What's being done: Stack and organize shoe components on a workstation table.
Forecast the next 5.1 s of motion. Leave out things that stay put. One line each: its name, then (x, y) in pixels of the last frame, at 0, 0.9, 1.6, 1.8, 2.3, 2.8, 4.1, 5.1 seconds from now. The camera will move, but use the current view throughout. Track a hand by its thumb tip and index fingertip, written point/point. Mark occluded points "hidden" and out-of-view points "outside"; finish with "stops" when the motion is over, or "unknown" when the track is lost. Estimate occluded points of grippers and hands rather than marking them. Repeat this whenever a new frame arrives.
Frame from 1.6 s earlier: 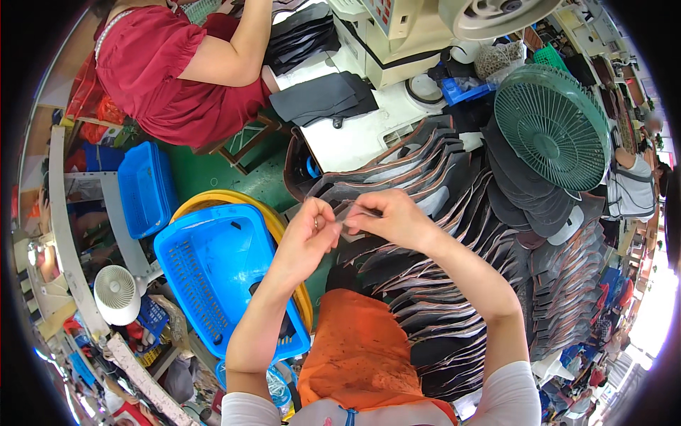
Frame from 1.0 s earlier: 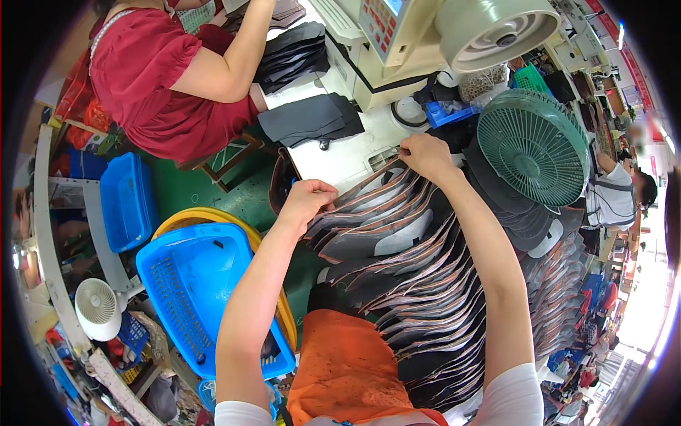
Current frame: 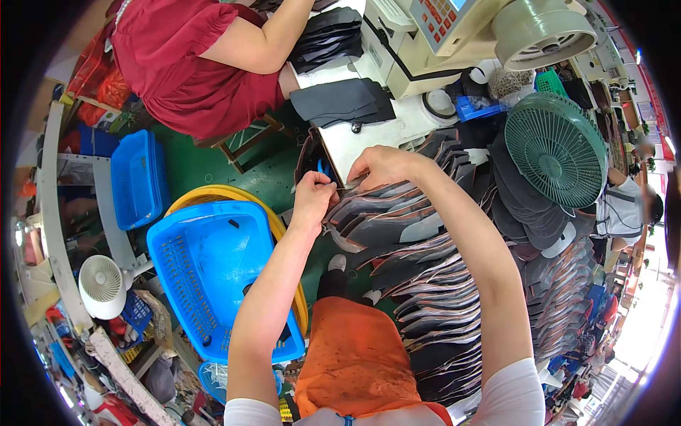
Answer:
small stack of gray shoe uppers: (396, 202) (416, 196) (412, 161) (416, 153) (432, 154) (453, 166) (466, 177) (466, 177)
medium stack of gray shoe uppers: (434, 309) (422, 289) (432, 278) (436, 268) (437, 271) (435, 281) (461, 307) (465, 326)
left hand: (335, 185)/(330, 182) (346, 226)/(337, 202) (351, 194)/(339, 176) (361, 164)/(350, 145) (401, 163)/(371, 137) (406, 145)/(409, 128) (377, 267)/(380, 243) (367, 238)/(356, 222)
right hand: (360, 188)/(352, 178) (461, 390)/(453, 391) (461, 377)/(453, 374) (458, 374)/(450, 374) (458, 371)/(450, 369) (460, 379)/(456, 376) (427, 351)/(437, 340) (476, 371)/(489, 371)

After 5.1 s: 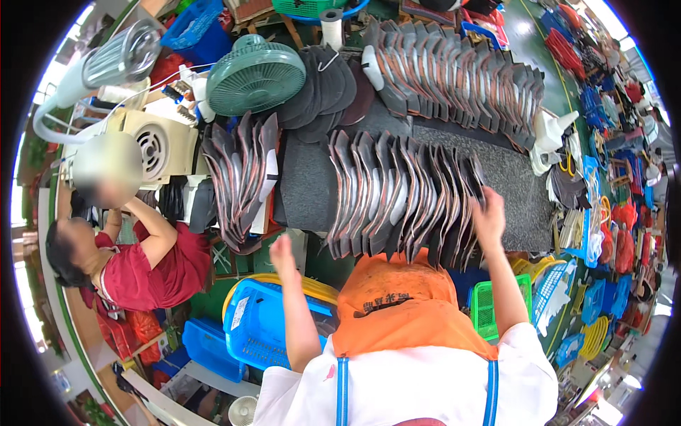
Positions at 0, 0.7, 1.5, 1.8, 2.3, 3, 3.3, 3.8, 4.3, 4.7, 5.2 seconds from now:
medium stack of gray shoe uppers: (404, 197) (332, 189) (321, 181) stops
long stack of gray shoe uppers: (455, 80) (455, 80) (455, 80) (455, 80) (455, 80) (471, 93) (468, 86) (467, 86) (468, 94) (468, 117) (480, 164)
blue thread snips: hidden hidden hidden hidden hidden (505, 166) (500, 157) (496, 151) (502, 152) (510, 149) hidden
left hand: (291, 231)/(282, 230) (292, 221)/(286, 196) (242, 364)/(247, 366) (283, 340)/(284, 339) (368, 143)/(358, 139) (336, 75)/(345, 80) (357, 66)/(369, 69) (369, 74)/(380, 77) (375, 85)/(386, 89) (415, 137)/(423, 142) (440, 250)/(446, 251)
right hand: (474, 207)/(487, 193) (392, 203)/(404, 182) (430, 202)/(433, 187) (494, 178)/(492, 173) (502, 150)/(503, 157) (522, 160)/(515, 157) (520, 155)/(512, 148) (520, 150)/(514, 147) (527, 148)/(519, 145) (532, 134)/(527, 134) (525, 117)/(520, 113)

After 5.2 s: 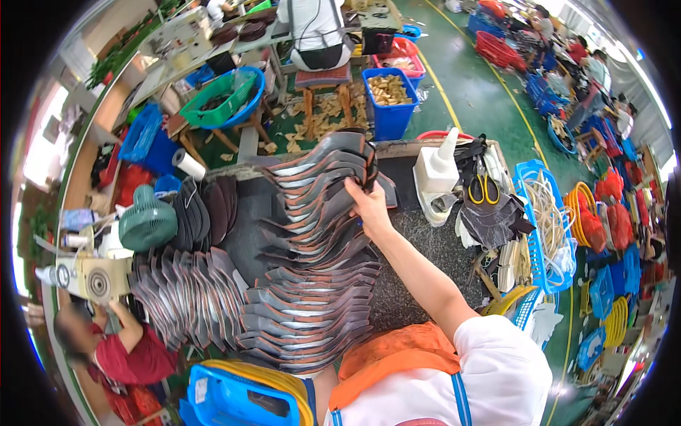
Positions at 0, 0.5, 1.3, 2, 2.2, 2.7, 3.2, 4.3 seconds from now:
long stack of gray shoe uppers: (317, 253) (328, 273) (332, 250) (330, 248) (324, 252) (321, 249) (327, 249) (335, 266)
blue thread snips: hidden hidden hidden (364, 191) (364, 191) (364, 191) (364, 191) (372, 216)
clear plastic scrap: hidden hidden hidden (304, 172) (307, 184) (333, 183) hidden hidden
left hand: (337, 332)/(348, 331) (393, 337)/(401, 335) (429, 316)/(437, 309) (325, 198)/(320, 178) (316, 216)/(309, 194) (309, 216)/(305, 193) (308, 199)/(302, 185) (321, 351)/(326, 350)
right hand: (348, 182)/(350, 177) (333, 176)/(336, 176) (367, 200)/(367, 199) (354, 151)/(354, 152) (326, 181)/(332, 183) (340, 175)/(340, 175) (410, 164)/(415, 163) (378, 227)/(376, 217)

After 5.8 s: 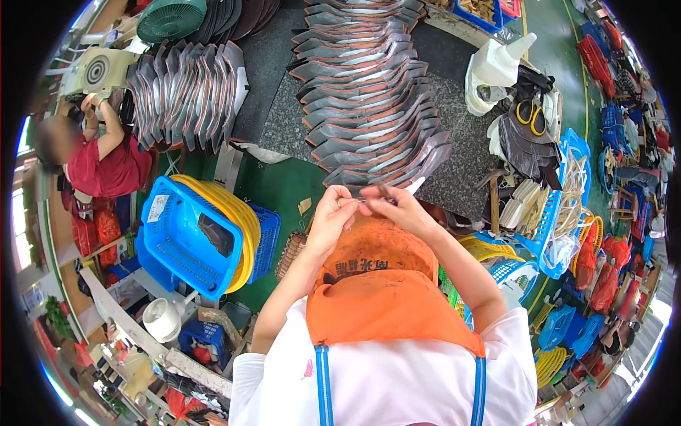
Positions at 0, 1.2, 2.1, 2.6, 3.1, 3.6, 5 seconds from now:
long stack of gray shoe uppers: (367, 94) (367, 104) (364, 71) stops
blue thread snips: (385, 194) hidden hidden hidden hidden (267, 57) hidden
length of white string: hidden hidden hidden hidden outside (261, 53) (233, 138)
left hand: (356, 203)/(352, 196) (337, 198)/(333, 191) (343, 212)/(349, 205) (221, 167)/(228, 169) (251, 3)/outside (274, 155)/(282, 151) (213, 154)/(227, 149)
right hand: (371, 204)/(369, 201) (421, 164)/(424, 150) (360, 203)/(363, 200) (313, 160)/(308, 155) (304, 139)/(305, 136) (275, 41)/(270, 45) (264, 256)/(258, 254)

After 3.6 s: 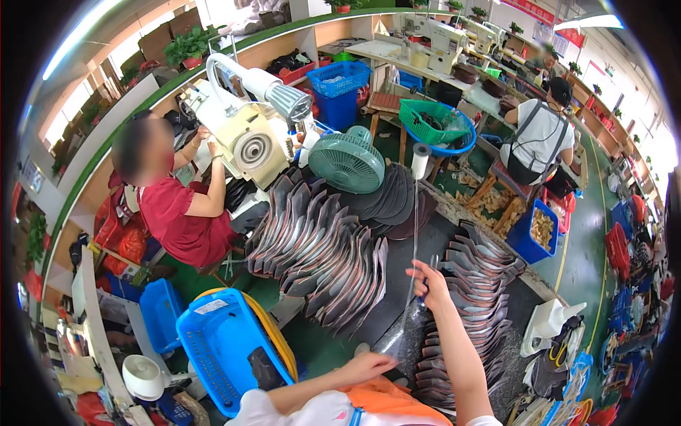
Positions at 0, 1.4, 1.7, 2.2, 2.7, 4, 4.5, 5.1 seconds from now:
blue thread snips: (425, 288) hidden hidden (398, 231) (424, 305) hidden (406, 315) (405, 363)
length of white string: (413, 272) (362, 335) (351, 341) (342, 347) (397, 346) (388, 299) (391, 240) (409, 291)
left hand: (394, 366)/(397, 363) (342, 342)/(347, 337) (319, 402)/(328, 391) outside (248, 278)/(247, 286) (272, 311)/(277, 313) (387, 316)/(392, 308) (420, 234)/(420, 244)
right hand: (424, 264)/(416, 262) outside/(334, 424) (411, 374)/(411, 375) (398, 211)/(395, 213) (427, 272)/(421, 275) (408, 272)/(402, 274) (412, 286)/(405, 287) (411, 330)/(403, 330)

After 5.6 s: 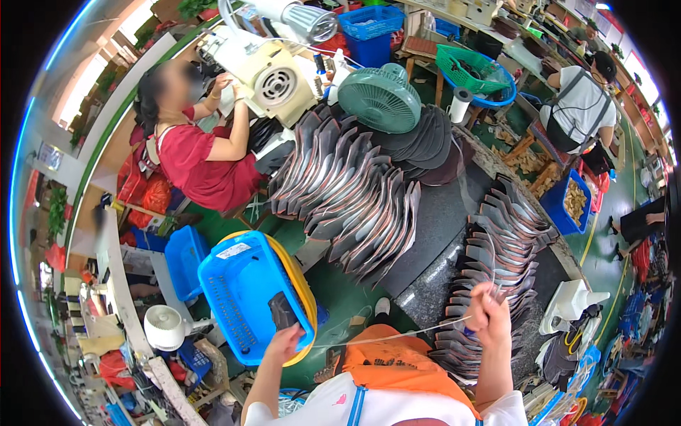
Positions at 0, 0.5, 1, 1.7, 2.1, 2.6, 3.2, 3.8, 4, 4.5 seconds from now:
blue thread snips: (473, 323) (442, 294) (448, 243) (449, 186) (455, 175) hidden hidden hidden hidden hidden
length of white string: (388, 337) (413, 311) (425, 298) (415, 229) (390, 281) (368, 339) (470, 369) (463, 365) (439, 364) (463, 352)
left hand: (295, 327)/(302, 334) (262, 313)/(263, 313) (428, 164)/(423, 171) (415, 217)/(422, 217) (423, 237)/(429, 235) (342, 307)/(334, 297) (446, 361)/(450, 359) (433, 353)/(423, 352) (425, 353)/(423, 349) (461, 351)/(460, 349)
right hand: (488, 294)/(472, 296) (445, 267)/(438, 268) (438, 278)/(434, 269) (454, 161)/(442, 175) (448, 170)/(442, 179) (414, 360)/(412, 357) (495, 366)/(495, 364) (506, 349)/(515, 343) (456, 367)/(460, 357) (469, 353)/(467, 350)

